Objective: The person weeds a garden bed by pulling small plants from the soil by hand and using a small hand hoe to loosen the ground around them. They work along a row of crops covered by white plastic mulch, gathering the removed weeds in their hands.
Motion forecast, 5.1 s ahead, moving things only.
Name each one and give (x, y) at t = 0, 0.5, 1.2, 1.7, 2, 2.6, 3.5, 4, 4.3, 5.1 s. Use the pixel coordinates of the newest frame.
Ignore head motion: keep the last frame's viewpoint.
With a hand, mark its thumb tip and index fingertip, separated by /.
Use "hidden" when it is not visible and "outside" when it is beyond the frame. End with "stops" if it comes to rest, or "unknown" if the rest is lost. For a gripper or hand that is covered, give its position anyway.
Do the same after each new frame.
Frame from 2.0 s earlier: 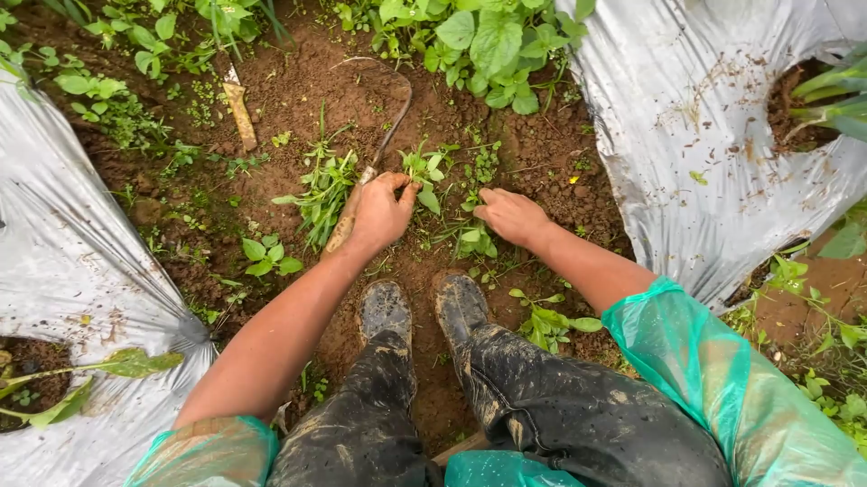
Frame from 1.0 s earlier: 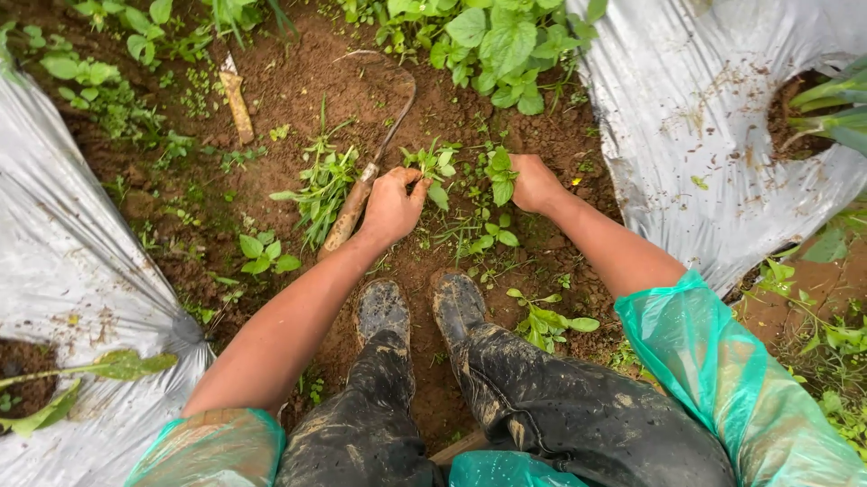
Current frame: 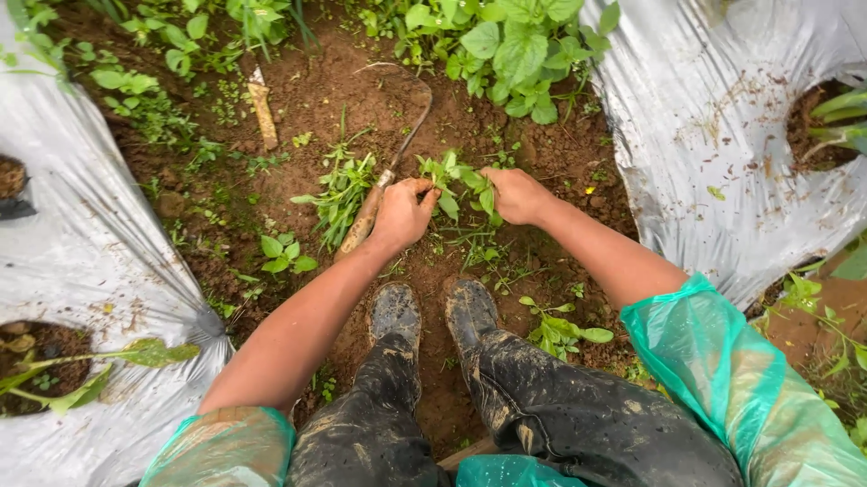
hand hoe with wooden handle: (386, 177) (386, 177) (389, 182) (370, 171) (409, 215) (368, 209) stops
small knife with yellowish handle: (261, 107) (261, 107) (261, 107) (261, 107) (261, 107) (261, 107) (406, 129) (521, 186) (523, 220) (514, 251)
bunch of pale leafy weeds: (442, 177) (369, 147) hidden hidden hidden hidden hidden hidden hidden hidden
broad-leaved weed sprig: (481, 193) (393, 143) hidden hidden hidden hidden hidden hidden hidden hidden
left hand: (433, 193)/(433, 191) (354, 159)/(356, 154) (383, 221)/(368, 197) (366, 199)/(351, 195) (390, 232)/(385, 214) (317, 162)/(305, 150) (414, 180)/(405, 162) (442, 226)/(438, 200) (476, 233)/(465, 221) (468, 232)/(466, 238)
right hand: (481, 197)/(483, 174) (401, 142)/(401, 119) (406, 161)/(399, 131) (490, 145)/(492, 135) (527, 188)/(526, 186) (481, 191)/(480, 186) (442, 164)/(435, 163) (523, 207)/(514, 213) (530, 230)/(529, 225) (520, 268)/(519, 261)

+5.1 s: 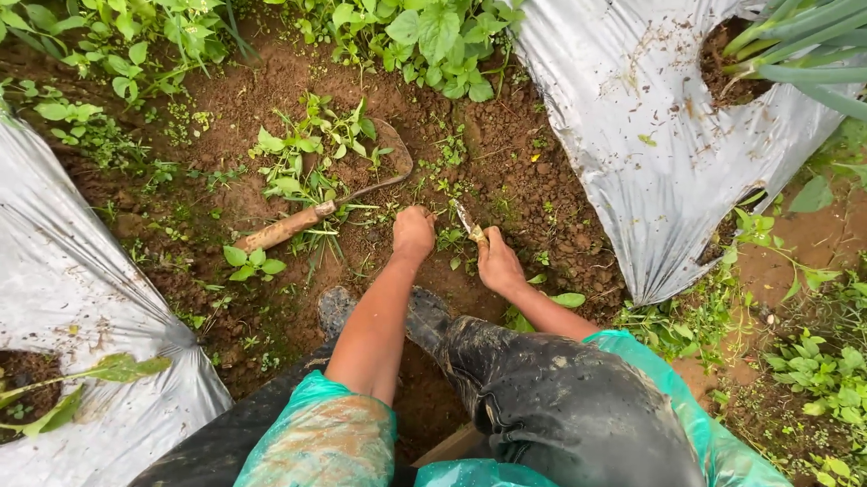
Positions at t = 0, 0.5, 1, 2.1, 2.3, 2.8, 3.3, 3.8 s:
small knife with yellowish handle: (473, 229) (466, 229) (472, 232) (490, 231) (491, 228) (465, 241) (454, 243) (491, 221)
bunch of small weeds: hidden hidden (451, 239) (463, 239) (435, 203) (428, 206) (428, 194) (450, 190)
left hand: (432, 219)/(431, 226) (433, 223)/(437, 226) (432, 221)/(435, 225) (449, 241)/(449, 237) (426, 209)/(423, 208) (416, 220)/(417, 215) (416, 207)/(416, 202) (447, 206)/(442, 192)
right hand: (483, 245)/(482, 239) (479, 245)/(478, 230) (482, 247)/(482, 237) (502, 244)/(501, 236) (501, 244)/(500, 237) (477, 253)/(475, 245) (464, 257)/(463, 253) (496, 241)/(497, 234)

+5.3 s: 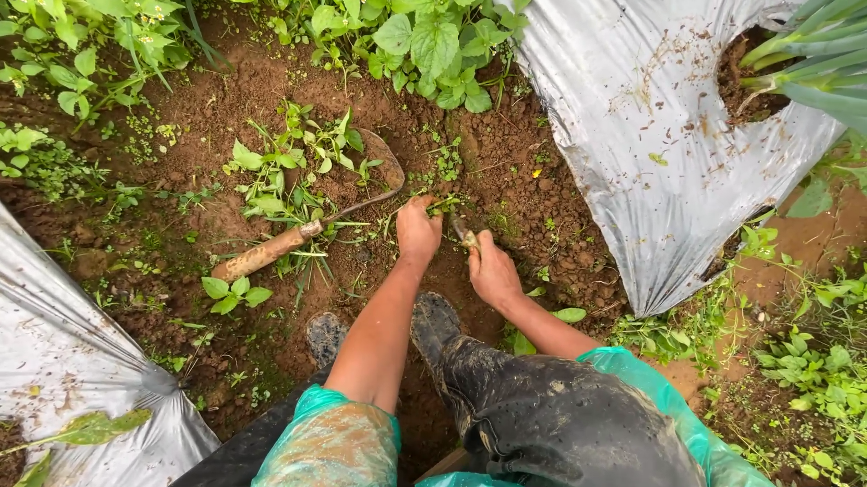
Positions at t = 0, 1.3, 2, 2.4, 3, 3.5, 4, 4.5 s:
small knife with yellowish handle: (466, 237) (471, 214) (454, 221) (466, 219) (486, 232) (464, 237) (447, 229) (438, 214)
bunch of small weeds: (446, 204) (454, 168) (427, 194) (407, 208) (465, 208) (444, 211) (415, 217) (404, 218)
left hand: (441, 218)/(437, 207) (452, 184)/(444, 166) (423, 213)/(417, 202) (405, 227)/(403, 221) (459, 223)/(450, 199) (429, 225)/(432, 207) (406, 238)/(398, 217) (396, 243)/(387, 217)
right hand: (474, 252)/(475, 245) (475, 235)/(472, 205) (462, 242)/(454, 215) (470, 251)/(467, 221) (487, 258)/(489, 224) (468, 272)/(462, 235) (459, 263)/(450, 228) (448, 247)/(439, 212)

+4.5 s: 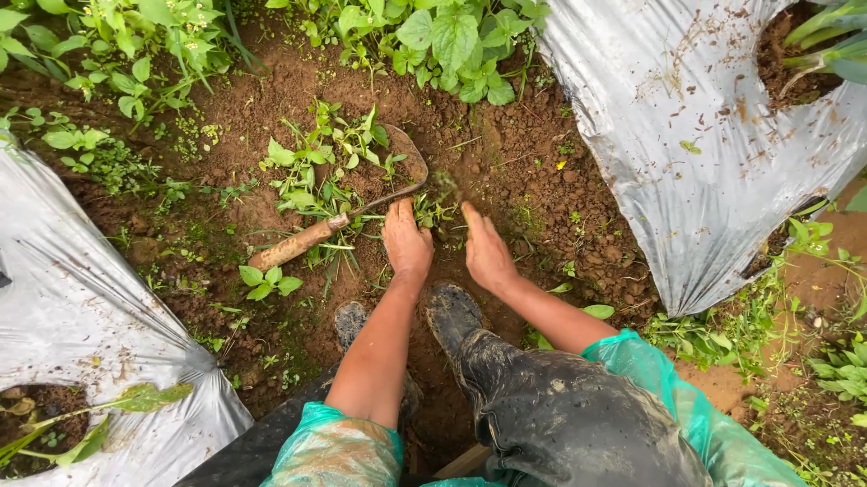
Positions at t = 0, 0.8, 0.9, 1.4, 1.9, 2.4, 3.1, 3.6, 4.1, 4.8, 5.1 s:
small knife with yellowish handle: (462, 204) (474, 221) (486, 222) (477, 227) (502, 215) (503, 220) (536, 159) stops
bunch of small weeds: (429, 210) (436, 214) (442, 213) (461, 216) (439, 197) (460, 209) (477, 206) (496, 237) (495, 192) (471, 197) (443, 215)
left hand: (421, 234)/(413, 208) (431, 232)/(424, 203) (434, 230)/(427, 202) (447, 230)/(456, 213) (423, 219)/(424, 199) (455, 220)/(446, 202) (464, 219)/(472, 202) (474, 240)/(484, 234) (477, 205)/(481, 191) (445, 200)/(449, 181) (425, 222)/(428, 199)
right hand: (472, 236)/(464, 202) (484, 245)/(476, 221) (494, 241)/(490, 217) (488, 239)/(481, 220) (510, 239)/(506, 217) (508, 241)/(504, 216) (551, 185)/(543, 158) stops

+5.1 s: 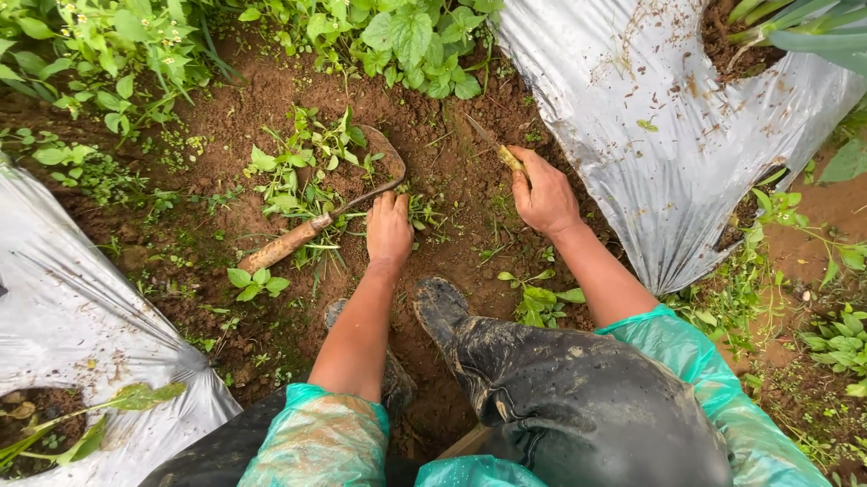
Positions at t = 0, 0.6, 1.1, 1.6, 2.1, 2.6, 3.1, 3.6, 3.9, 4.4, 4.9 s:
bunch of small weeds: (421, 212) (399, 206) (416, 235) (425, 211) (413, 205) (424, 210) (462, 217) (468, 238) (464, 222) (490, 259) (404, 174)
left hand: (404, 220)/(405, 198) (389, 221)/(390, 205) (391, 244)/(396, 231) (413, 227)/(406, 206) (391, 212)/(392, 204) (411, 222)/(409, 204) (447, 226)/(453, 211) (454, 248)/(459, 223) (452, 234)/(449, 219) (474, 255)/(479, 249) (389, 185)/(389, 167)

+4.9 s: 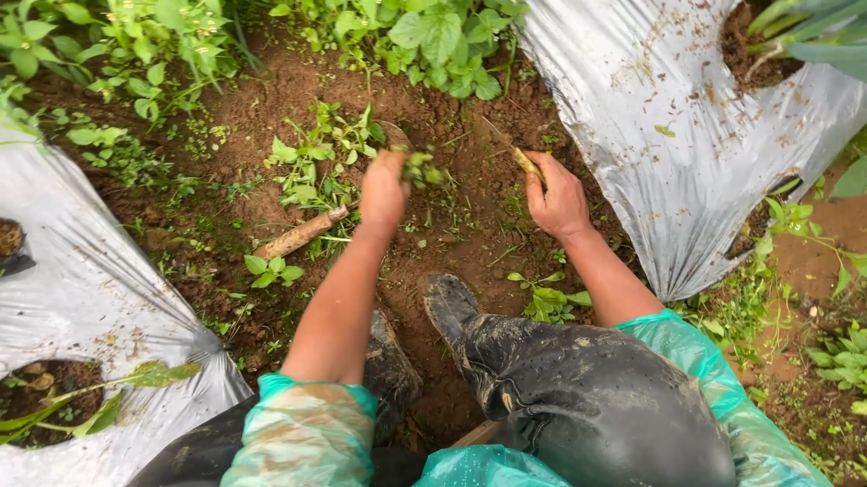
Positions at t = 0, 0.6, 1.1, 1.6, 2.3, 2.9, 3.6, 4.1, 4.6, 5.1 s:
hand hoe with wooden handle: (339, 214) (339, 214) (343, 212) (351, 212) (354, 214) (361, 226) (267, 196) (390, 193) (300, 151) (343, 174)
small knife with yellowish handle: (515, 153) (468, 194) (439, 218) (491, 162) (493, 153) (479, 150) (495, 143) (514, 92) stops
left hand: (406, 179)/(407, 162) (336, 189)/(323, 185) (343, 229)/(330, 208) (345, 219)/(348, 205) (364, 227)/(356, 211) (371, 242)/(363, 224) (283, 212)/(267, 200) (397, 205)/(390, 188) (314, 163)/(290, 157) (357, 183)/(337, 181)
right hand: (534, 171)/(526, 154) (480, 211)/(475, 195) (447, 246)/(447, 226) (491, 198)/(494, 176) (495, 189)/(500, 164) (482, 188)/(488, 163) (501, 180)/(502, 156) (526, 125)/(524, 97) stops

